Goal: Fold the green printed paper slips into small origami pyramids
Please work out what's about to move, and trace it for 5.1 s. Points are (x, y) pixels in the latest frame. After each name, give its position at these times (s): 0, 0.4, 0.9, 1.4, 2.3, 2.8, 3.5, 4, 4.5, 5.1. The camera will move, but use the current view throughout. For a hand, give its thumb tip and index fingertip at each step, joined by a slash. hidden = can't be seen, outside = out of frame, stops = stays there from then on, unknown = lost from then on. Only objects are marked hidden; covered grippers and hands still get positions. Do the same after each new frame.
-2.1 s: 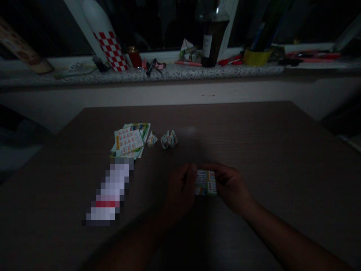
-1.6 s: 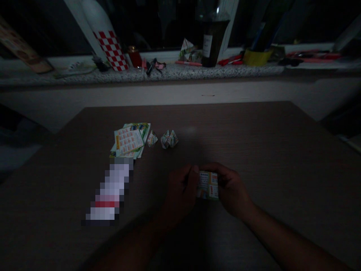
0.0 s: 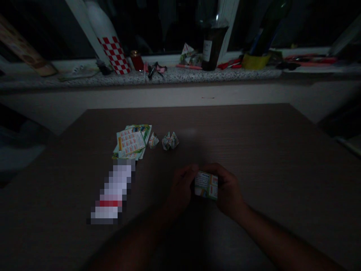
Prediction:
folded green printed paper slip: (206, 185) (212, 181) (216, 185) (215, 186) (210, 183) (210, 173) (207, 178) stops
left hand: (198, 165)/(196, 180) (200, 174)/(203, 168) (203, 176)/(203, 173) (203, 175)/(203, 173) (198, 167)/(201, 165) (206, 183)/(206, 171) (200, 182)/(201, 180) (205, 183)/(206, 181) (202, 179)/(201, 178) (199, 171)/(197, 172)
right hand: (199, 185)/(201, 174) (200, 184)/(207, 170) (210, 186)/(210, 175) (203, 188)/(210, 176) (204, 183)/(209, 175) (212, 176)/(209, 169) (210, 183)/(205, 176) (213, 183)/(207, 177) (214, 179)/(210, 177) (211, 169)/(212, 173)

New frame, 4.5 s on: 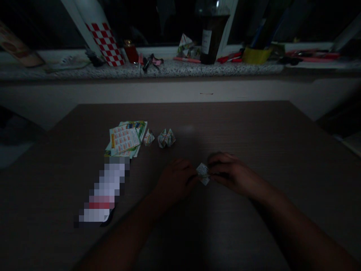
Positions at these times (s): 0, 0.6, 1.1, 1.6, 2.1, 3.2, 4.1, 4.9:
left hand: (199, 178)/(198, 177) (196, 170)/(194, 170) (197, 168)/(194, 167) (198, 167)/(192, 166) (198, 167)/(193, 165) (198, 167)/(196, 169) (201, 172)/(200, 178) (198, 171)/(199, 174)
right hand: (212, 178)/(207, 176) (208, 168)/(210, 171) (208, 167)/(210, 171) (207, 168)/(211, 172) (205, 169)/(211, 174) (207, 170)/(210, 163) (206, 172)/(228, 173) (209, 172)/(228, 170)

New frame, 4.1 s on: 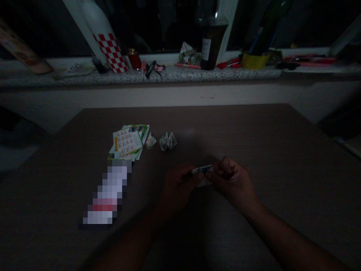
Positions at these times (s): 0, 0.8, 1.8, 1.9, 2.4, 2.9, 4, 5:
folded green printed paper slip: (203, 175) (206, 177) (208, 178) (208, 178) (208, 179) (209, 182) (201, 179) (198, 178)
left hand: (202, 174)/(201, 180) (199, 173)/(201, 177) (202, 176)/(201, 181) (202, 176)/(202, 182) (204, 177)/(204, 186) (205, 179)/(203, 188) (199, 172)/(202, 180) (200, 174)/(201, 178)
right hand: (207, 174)/(228, 175) (209, 175)/(229, 173) (210, 175)/(229, 171) (210, 175)/(229, 171) (210, 176)/(228, 172) (208, 180)/(230, 176) (209, 179)/(227, 177) (213, 175)/(218, 174)

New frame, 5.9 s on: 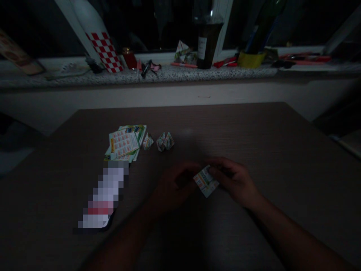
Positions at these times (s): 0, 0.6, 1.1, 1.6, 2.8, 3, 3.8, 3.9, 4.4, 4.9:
folded green printed paper slip: (206, 181) (201, 171) (202, 165) (202, 168) (202, 176) (202, 177) (206, 183) (207, 183) (209, 184) (207, 179)
left hand: (200, 182)/(201, 169) (192, 176)/(192, 169) (193, 173)/(195, 167) (197, 172)/(195, 176) (197, 171)/(197, 175) (197, 171)/(197, 175) (201, 176)/(200, 181) (202, 177)/(201, 182) (204, 180)/(202, 185) (201, 174)/(200, 180)
right hand: (210, 170)/(205, 164) (209, 179)/(208, 169) (211, 172)/(210, 171) (208, 170)/(212, 176) (206, 176)/(209, 179) (203, 181)/(209, 194) (209, 179)/(220, 195) (211, 175)/(220, 193) (215, 170)/(221, 191) (205, 182)/(214, 198)

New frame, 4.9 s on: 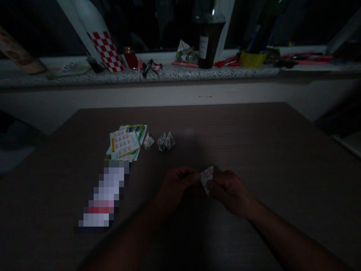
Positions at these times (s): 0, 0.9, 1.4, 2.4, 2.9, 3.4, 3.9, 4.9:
folded green printed paper slip: (208, 179) (202, 171) (201, 171) (194, 177) (203, 186) (205, 201) (203, 199) (203, 180)
left hand: (202, 175)/(201, 181) (197, 169)/(195, 175) (196, 173)/(193, 178) (201, 178)/(199, 181) (203, 184)/(202, 189) (208, 192)/(200, 201) (206, 188)/(199, 197) (201, 176)/(198, 192)
right hand: (206, 183)/(215, 199) (203, 188)/(215, 199) (206, 180)/(210, 192) (206, 180)/(209, 193) (204, 182)/(205, 187) (207, 186)/(212, 199) (205, 187)/(215, 203) (209, 182)/(213, 199)

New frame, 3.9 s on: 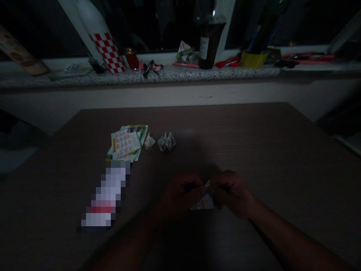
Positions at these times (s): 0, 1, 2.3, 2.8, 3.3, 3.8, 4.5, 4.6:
folded green printed paper slip: (204, 199) (204, 180) (202, 176) (205, 179) (205, 176) (211, 177) (210, 180) (210, 180)
left hand: (207, 189)/(199, 197) (202, 176)/(199, 192) (201, 175)/(202, 177) (202, 178)/(200, 167) (203, 181)/(205, 170) (203, 182)/(207, 173) (202, 178)/(204, 179) (203, 178)/(204, 174)
right hand: (206, 187)/(216, 203) (210, 182)/(213, 200) (203, 182)/(202, 172) (205, 182)/(201, 176) (206, 181)/(200, 175) (206, 180)/(206, 174) (208, 180)/(207, 168) (208, 179)/(208, 173)

